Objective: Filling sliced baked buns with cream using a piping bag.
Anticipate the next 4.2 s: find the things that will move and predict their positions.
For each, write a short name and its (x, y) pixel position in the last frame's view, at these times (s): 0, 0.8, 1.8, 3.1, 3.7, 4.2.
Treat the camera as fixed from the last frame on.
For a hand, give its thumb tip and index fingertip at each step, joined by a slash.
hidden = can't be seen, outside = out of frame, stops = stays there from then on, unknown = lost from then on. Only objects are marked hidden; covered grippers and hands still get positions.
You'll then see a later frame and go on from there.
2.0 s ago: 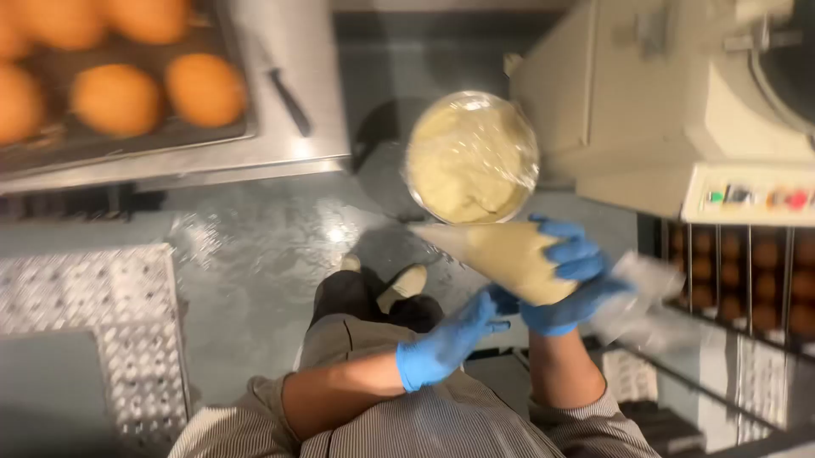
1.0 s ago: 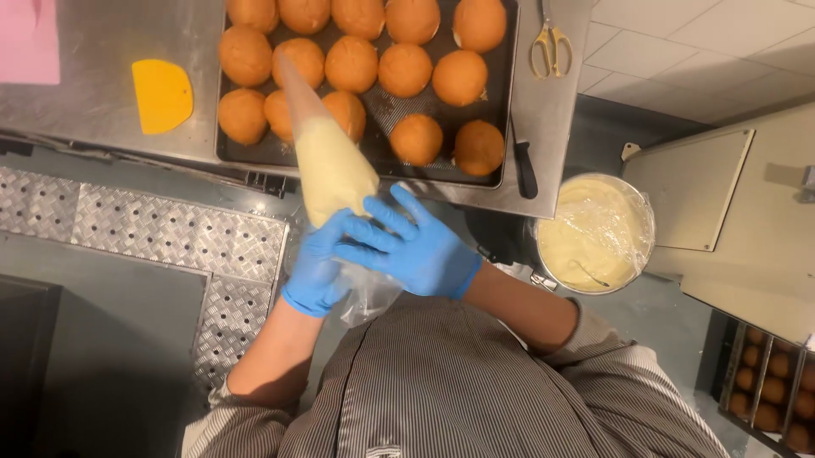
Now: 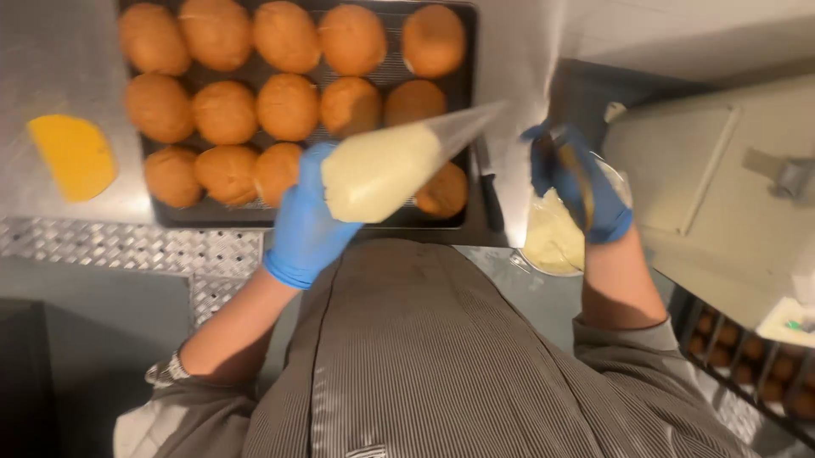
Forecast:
cream-filled piping bag: (382, 172) (419, 172) (428, 132) (415, 175) (425, 194) (422, 207)
gold-handled scissors: (560, 153) (543, 183) (525, 154) (560, 209) (565, 221) (565, 230)
left hand: (373, 199)/(337, 145) (406, 193)/(378, 148) (418, 156)/(395, 111) (403, 192)/(370, 148) (412, 210)/(378, 165) (409, 227)/(380, 182)
right hand: (571, 146)/(537, 131) (527, 209)/(514, 191) (513, 172)/(504, 175) (569, 254)/(521, 217) (578, 282)/(529, 227) (551, 265)/(538, 242)

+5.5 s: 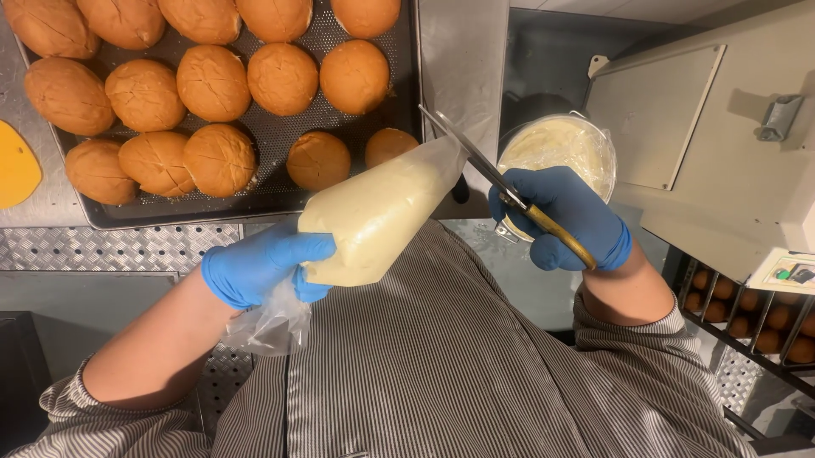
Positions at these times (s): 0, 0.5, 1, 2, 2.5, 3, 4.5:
cream-filled piping bag: (372, 220) (374, 220) (395, 221) (430, 249) (429, 251) (436, 255) (424, 252)
gold-handled scissors: (516, 200) (519, 206) (520, 241) (532, 237) (514, 235) (506, 235) (514, 215)
left hand: (325, 242)/(353, 240) (331, 243)/(363, 222) (354, 262)/(396, 173) (459, 219)/(470, 228) (466, 216)/(473, 231) (472, 224)/(478, 237) (453, 216)/(460, 226)
right hand: (519, 260)/(505, 219) (517, 260)/(514, 222) (535, 314)/(525, 222) (545, 294)/(515, 245) (538, 281)/(514, 255) (539, 288)/(497, 251) (503, 237)/(502, 205)

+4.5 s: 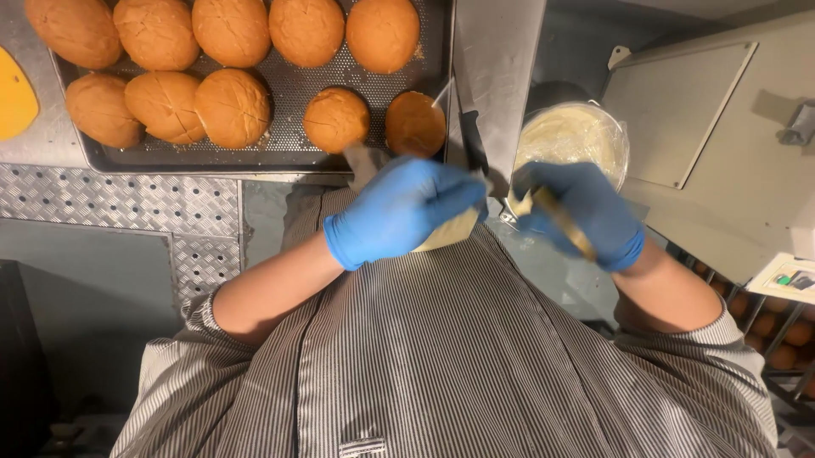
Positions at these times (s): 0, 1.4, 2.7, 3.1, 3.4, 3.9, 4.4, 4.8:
cream-filled piping bag: (446, 229) outside (283, 135) (370, 207) (406, 242) (496, 188) (620, 223) (602, 253)
gold-handled scissors: (541, 197) outside hidden outside stops
dark perforated baking tray: (252, 38) (252, 38) (252, 38) (252, 38) (252, 38) (252, 38) (252, 38) (431, 96)
scored golden bun: (164, 106) (164, 106) (164, 106) (164, 106) (164, 106) (164, 106) (403, 172) (357, 32)
left hand: (481, 192)/(484, 206) outside unknown
right hand: (525, 221)/(525, 188) outside (299, 121)/(289, 82) (365, 193)/(392, 174) (430, 240)/(430, 206) (495, 199)/(502, 178) (599, 201)/(624, 194) (563, 230)/(582, 250)

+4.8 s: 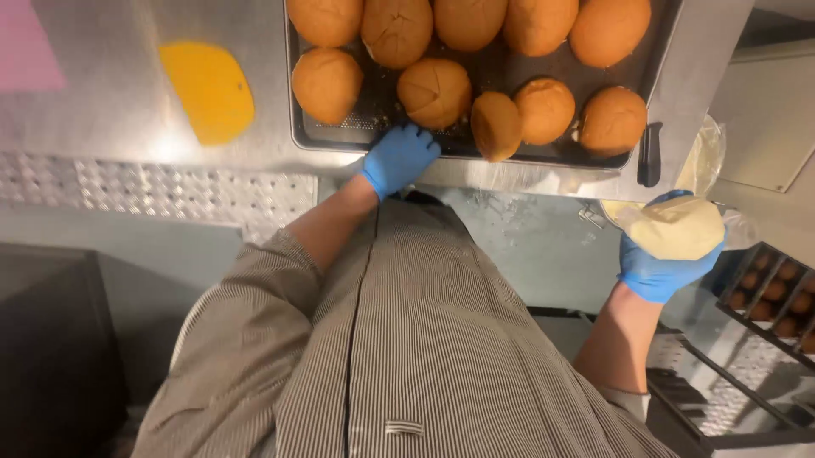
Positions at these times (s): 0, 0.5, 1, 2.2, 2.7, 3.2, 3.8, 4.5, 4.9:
cream-filled piping bag: (675, 228) (641, 219) (621, 224) (517, 116) (501, 116) (501, 114) (504, 118) (506, 131) (504, 134)
dark perforated baking tray: (474, 45) outside (352, 36) stops
scored golden bun: (495, 125) (495, 125) hidden (461, 125) (461, 127) (464, 120) (462, 128) (457, 137) (463, 138)
left hand: (424, 156)/(428, 150) (406, 69)/(410, 45) unknown
right hand: (624, 202)/(648, 225) (606, 190)/(618, 212) (616, 195)/(617, 202) (588, 104)/(552, 114) (570, 103)/(554, 99) (581, 103)/(565, 90) (584, 106)/(558, 110) (568, 121)/(573, 104) (573, 124)/(562, 112)

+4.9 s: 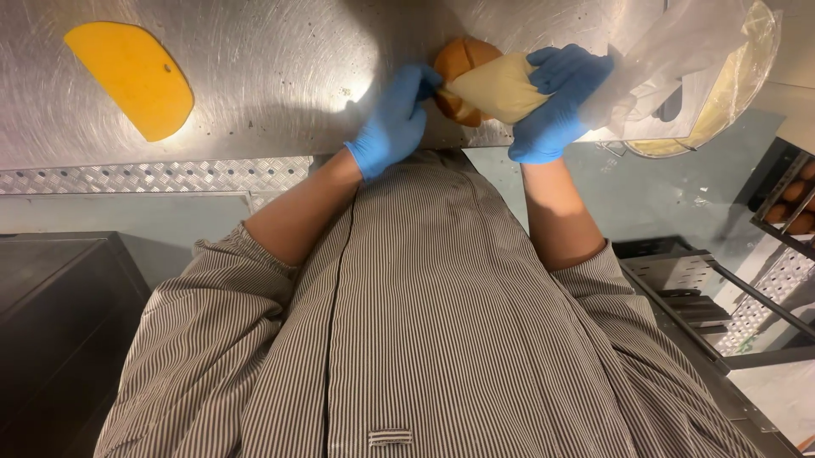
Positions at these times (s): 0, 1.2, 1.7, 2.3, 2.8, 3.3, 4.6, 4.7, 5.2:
cream-filled piping bag: (504, 87) (516, 102) (516, 99) (517, 112) (526, 105) (527, 105) (573, 131) (559, 121) (555, 116)
scored golden bun: (466, 80) (484, 92) (491, 89) (491, 88) (495, 89) (486, 85) (497, 90) stops
left hand: (414, 105)/(433, 80) (438, 93)/(461, 86) (438, 103)/(459, 79) (439, 97)/(462, 79) (440, 102)/(454, 76) (449, 109)/(452, 80) (473, 90)/(483, 73) stops
right hand: (595, 66)/(580, 50) (598, 84)/(581, 72) (610, 97)/(591, 72) (591, 108)/(556, 110) (601, 100)/(576, 103) (595, 98)/(582, 92) (686, 129)/(634, 136) (659, 118)/(614, 120) (645, 111)/(646, 86)

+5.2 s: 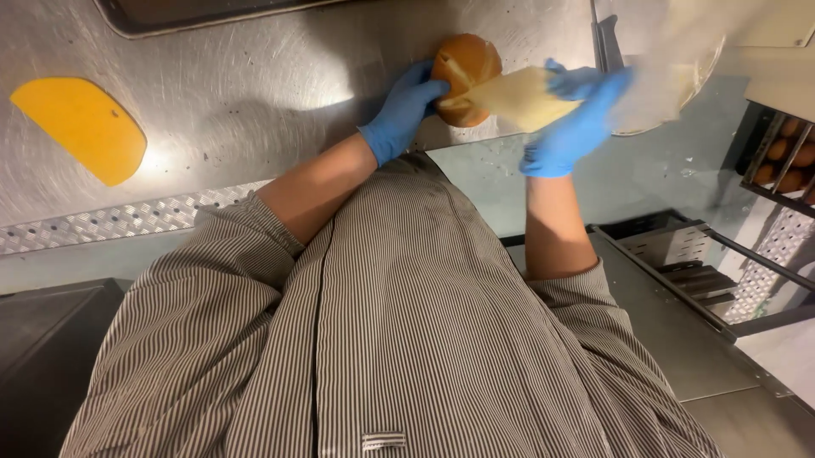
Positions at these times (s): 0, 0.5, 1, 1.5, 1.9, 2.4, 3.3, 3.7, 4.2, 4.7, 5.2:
cream-filled piping bag: (525, 98) (630, 64) outside (580, 100) (585, 128) (596, 65) (520, 55) (439, 47) (408, 48) (405, 58) (417, 67)
scored golden bun: (466, 80) (294, 43) (148, 2) outside outside outside outside outside hidden hidden hidden
scored golden bun: hidden outside outside outside outside outside (354, 58) (359, 51) (358, 56) (368, 57) (376, 61)
left hand: (442, 86)/(447, 67) (254, 76)/(264, 51) (91, 12)/outside outside outside outside (368, 117)/(353, 66) (378, 120)/(360, 73) (380, 128)/(360, 73) (359, 117)/(351, 86) (352, 89)/(368, 59)
right hand: (611, 81)/(609, 56) (690, 41)/(656, 31) outside (642, 73)/(602, 47) (645, 116)/(612, 88) (670, 44)/(636, 22) (603, 22)/(557, 19) (513, 15)/(478, 15) (475, 13)/(448, 36) (474, 16)/(455, 46) (471, 30)/(454, 63)

